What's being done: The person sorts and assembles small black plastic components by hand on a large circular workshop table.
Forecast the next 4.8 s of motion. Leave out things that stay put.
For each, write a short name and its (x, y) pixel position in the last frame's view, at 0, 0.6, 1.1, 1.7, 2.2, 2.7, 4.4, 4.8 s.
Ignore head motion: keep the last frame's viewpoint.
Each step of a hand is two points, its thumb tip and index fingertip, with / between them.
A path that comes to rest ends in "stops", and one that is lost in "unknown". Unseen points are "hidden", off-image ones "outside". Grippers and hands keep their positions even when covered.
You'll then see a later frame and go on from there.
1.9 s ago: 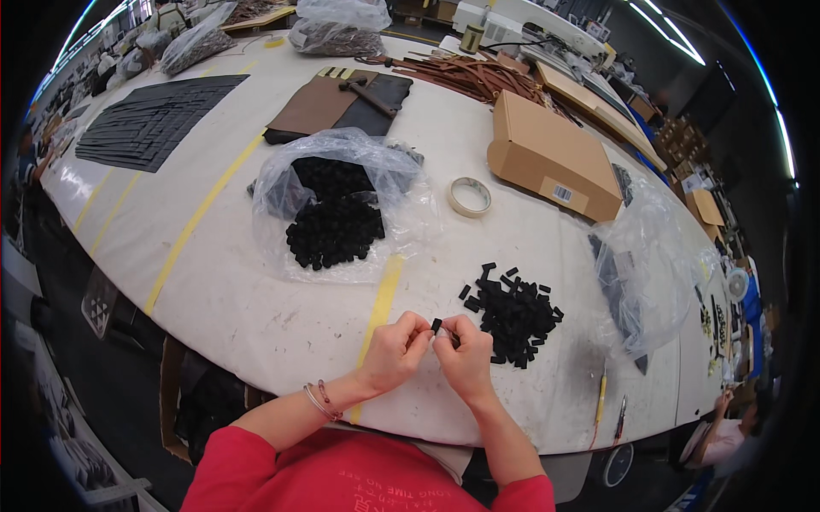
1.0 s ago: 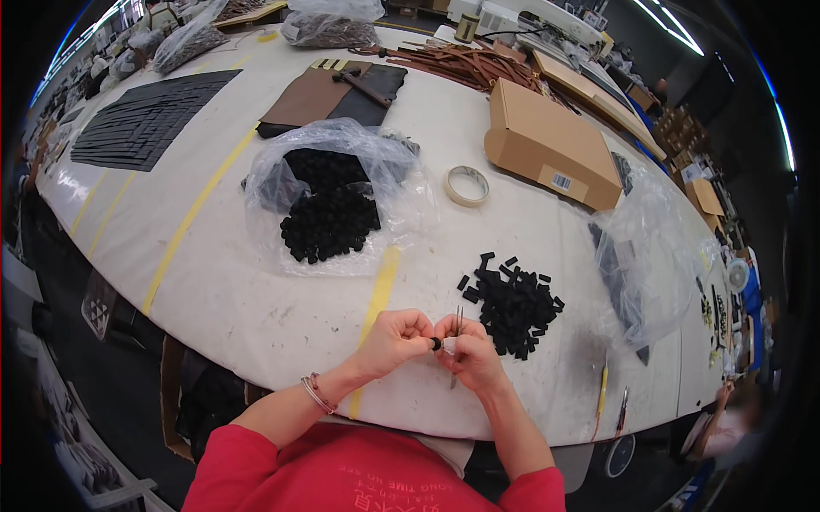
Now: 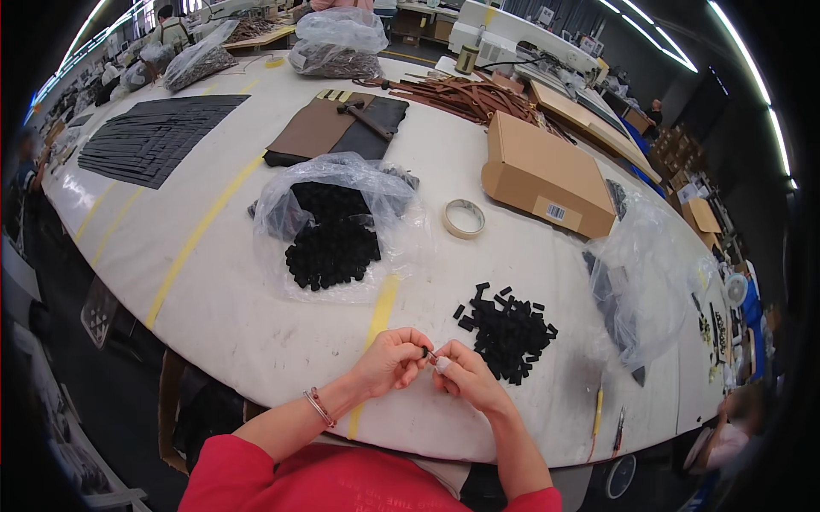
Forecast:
small metal thread snips: (436, 360) (433, 366) (431, 356) (433, 352) (487, 282) (451, 339) (450, 346) (432, 355)
small black loop: (424, 351) (423, 357) (421, 348) (423, 344) (358, 287) hidden hidden hidden
left hand: (419, 350)/(427, 345) (416, 356)/(426, 353) (417, 355)/(427, 351) (414, 330)/(422, 350) (374, 295)/(387, 302) (429, 344)/(437, 340) (422, 335)/(422, 346) (424, 340)/(422, 348)
right hand: (440, 359)/(436, 363) (438, 364)/(435, 369) (432, 359)/(433, 365) (437, 351)/(438, 342) (492, 288)/(493, 282) (440, 345)/(436, 340) (436, 349)/(436, 346) (436, 353)/(437, 349)

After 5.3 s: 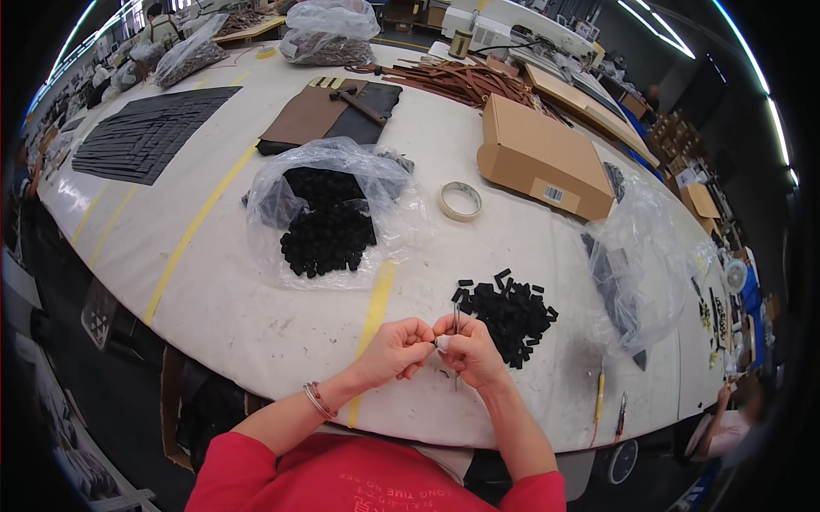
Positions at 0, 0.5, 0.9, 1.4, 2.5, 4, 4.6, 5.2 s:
small metal thread snips: (456, 333) (455, 333) (437, 341) (428, 352) (437, 329) (437, 322) (439, 326) (455, 328)
small black loop: (434, 343) (430, 344) (420, 331) (416, 342) (424, 323) hidden hidden hidden
small black loop: hidden hidden hidden hidden hidden (418, 313) (426, 322) (432, 334)
left hand: (430, 347)/(430, 344) (426, 346)/(425, 343) (416, 330)/(422, 325) (411, 342)/(420, 338) (413, 316)/(427, 337) (409, 310)/(415, 315) (420, 327)/(414, 327) (427, 338)/(425, 337)
right hand: (442, 339)/(439, 331) (433, 349)/(439, 344) (440, 343)/(433, 342) (433, 354)/(425, 353) (439, 334)/(438, 321) (421, 325)/(422, 320) (429, 328)/(434, 327) (439, 336)/(435, 328)

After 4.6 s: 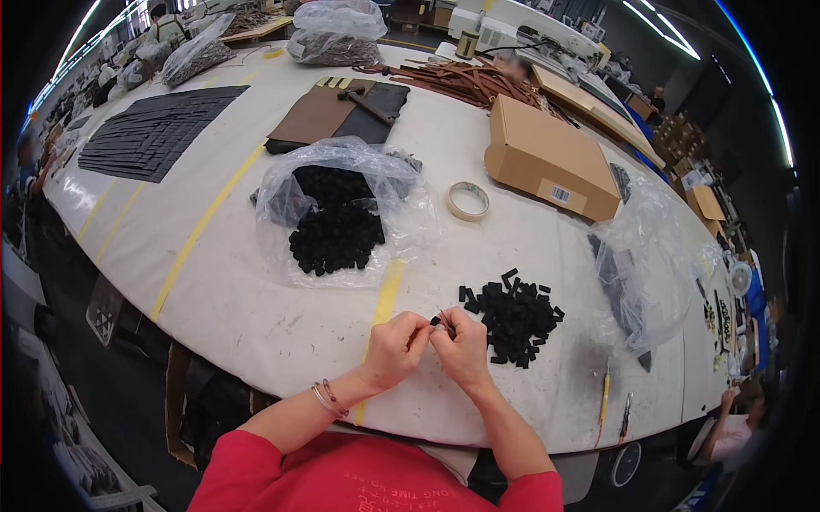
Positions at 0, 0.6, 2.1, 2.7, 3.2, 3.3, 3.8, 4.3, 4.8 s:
small metal thread snips: (447, 325) (463, 327) (437, 337) (441, 341) (438, 341) (438, 342) (434, 352) (447, 331) (451, 324)
small black loop: (434, 321) (440, 333) (432, 333) (428, 334) (425, 332) (426, 333) (424, 343) (439, 321) (411, 296)
left hand: (429, 326)/(423, 326) (435, 337)/(433, 336) (428, 340)/(436, 332) (422, 335)/(429, 328) (419, 333)/(427, 328) (419, 334)/(429, 330) (419, 342)/(430, 338) (419, 317)/(426, 327) (406, 299)/(415, 313)
right hand: (437, 327)/(442, 325) (447, 334)/(443, 327) (444, 340)/(446, 330) (446, 345)/(440, 347) (440, 345)/(434, 344) (441, 345)/(435, 345) (439, 352)/(434, 357) (448, 333)/(445, 328) (453, 327)/(452, 323)

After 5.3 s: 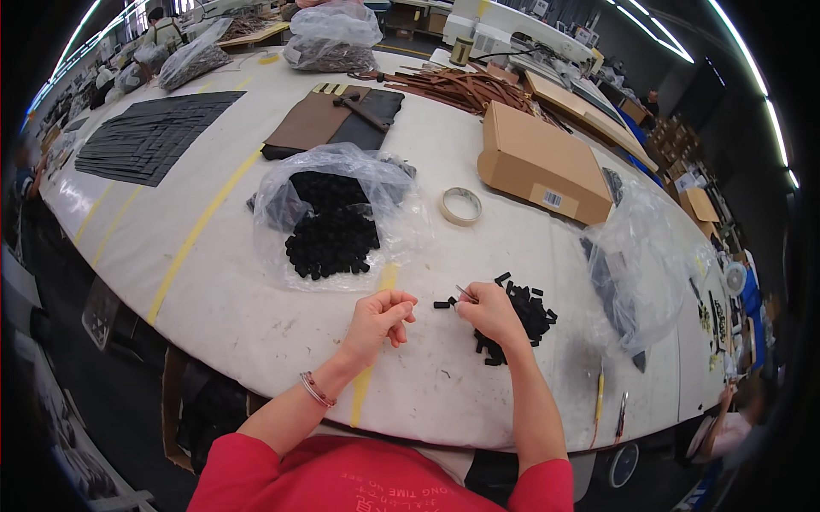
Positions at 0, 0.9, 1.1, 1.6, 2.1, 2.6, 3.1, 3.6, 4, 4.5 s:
small metal thread snips: (465, 293) (444, 322) (444, 322) (428, 339) (460, 324) (452, 331) (442, 341) (437, 336) (435, 340) (433, 354)
small black loop: (452, 301) (429, 316) (429, 318) (425, 335) (437, 335) (437, 350) (423, 331) (419, 330) (420, 331) (420, 344)
left hand: (409, 302)/(414, 306) (421, 317)/(420, 325) (424, 325)/(420, 328) (422, 328)/(420, 332) (433, 340)/(431, 340) (432, 349)/(431, 347) (417, 329)/(418, 324) (416, 333)/(422, 329) (415, 332)/(422, 327) (416, 340)/(427, 340)
right hand: (466, 306)/(471, 306) (433, 322)/(435, 320) (435, 325)/(437, 322) (432, 338)/(433, 334) (445, 337)/(444, 330) (443, 350)/(447, 347) (444, 337)/(439, 334) (440, 339)/(434, 342) (439, 341)/(433, 344) (434, 353)/(432, 357)

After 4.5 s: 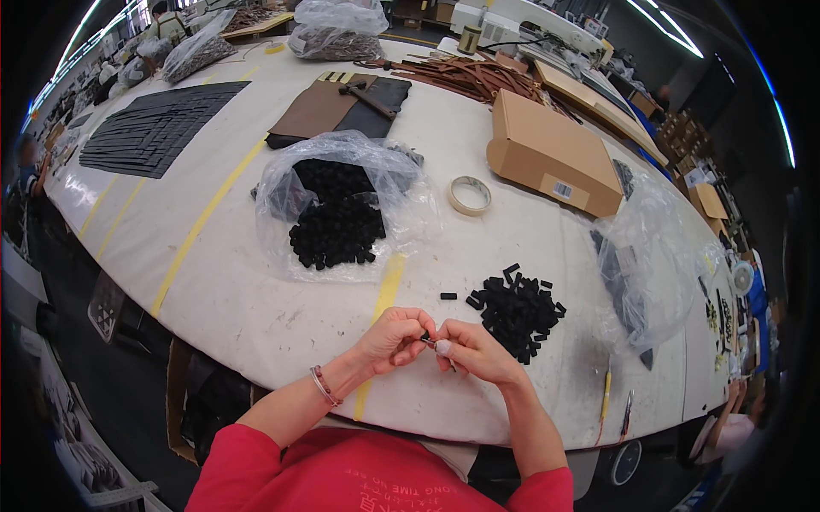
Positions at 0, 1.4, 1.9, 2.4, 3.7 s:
small metal thread snips: (437, 347) (448, 336) (450, 300) (462, 337) (455, 353)
small black loop: (424, 337) (407, 315) hidden hidden hidden
small black loop: (448, 296) (448, 296) (442, 303) (431, 337) (437, 344)
left hand: (421, 332)/(431, 333) (392, 310)/(397, 323) (407, 295)/(411, 296) (423, 322)/(429, 332) (429, 348)/(429, 349)
right hand: (438, 345)/(436, 350) (441, 336)/(441, 326) (456, 309)/(458, 303) (446, 341)/(442, 335) (444, 349)/(447, 352)

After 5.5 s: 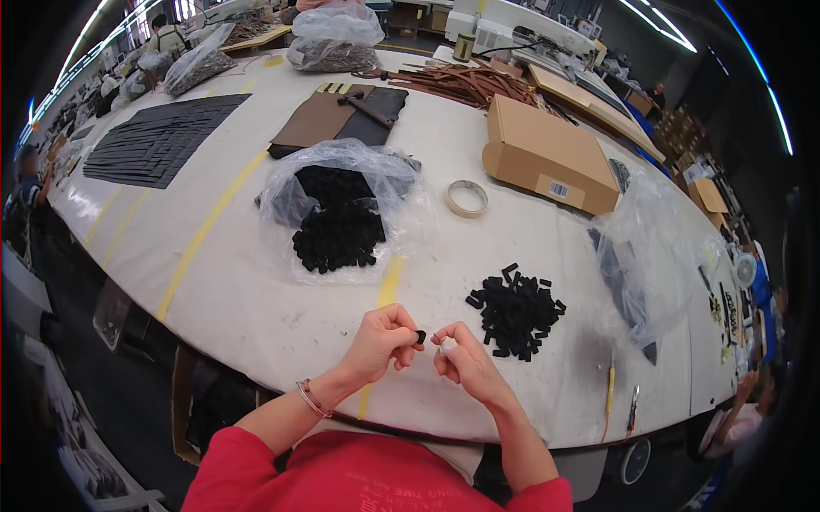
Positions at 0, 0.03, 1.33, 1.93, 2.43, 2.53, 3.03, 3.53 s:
small metal thread snips: (441, 346) (439, 343) (439, 331) (430, 355) (538, 301) (527, 298) (494, 306) (557, 297)
small black loop: (420, 337) (420, 337) (431, 319) (422, 343) hidden hidden hidden hidden
left hand: (416, 333)/(413, 333) (415, 334)/(415, 332) (423, 355)/(432, 351) (410, 338)/(418, 349) (373, 280)/(378, 284) (388, 294)/(392, 297) (430, 328)/(432, 331) (492, 393)/(515, 360)
right hand: (439, 347)/(438, 345) (439, 349)/(436, 348) (441, 333)/(438, 331) (432, 355)/(433, 341) (531, 304)/(541, 299) (521, 303)/(529, 298) (497, 308)/(510, 293) (549, 303)/(551, 302)

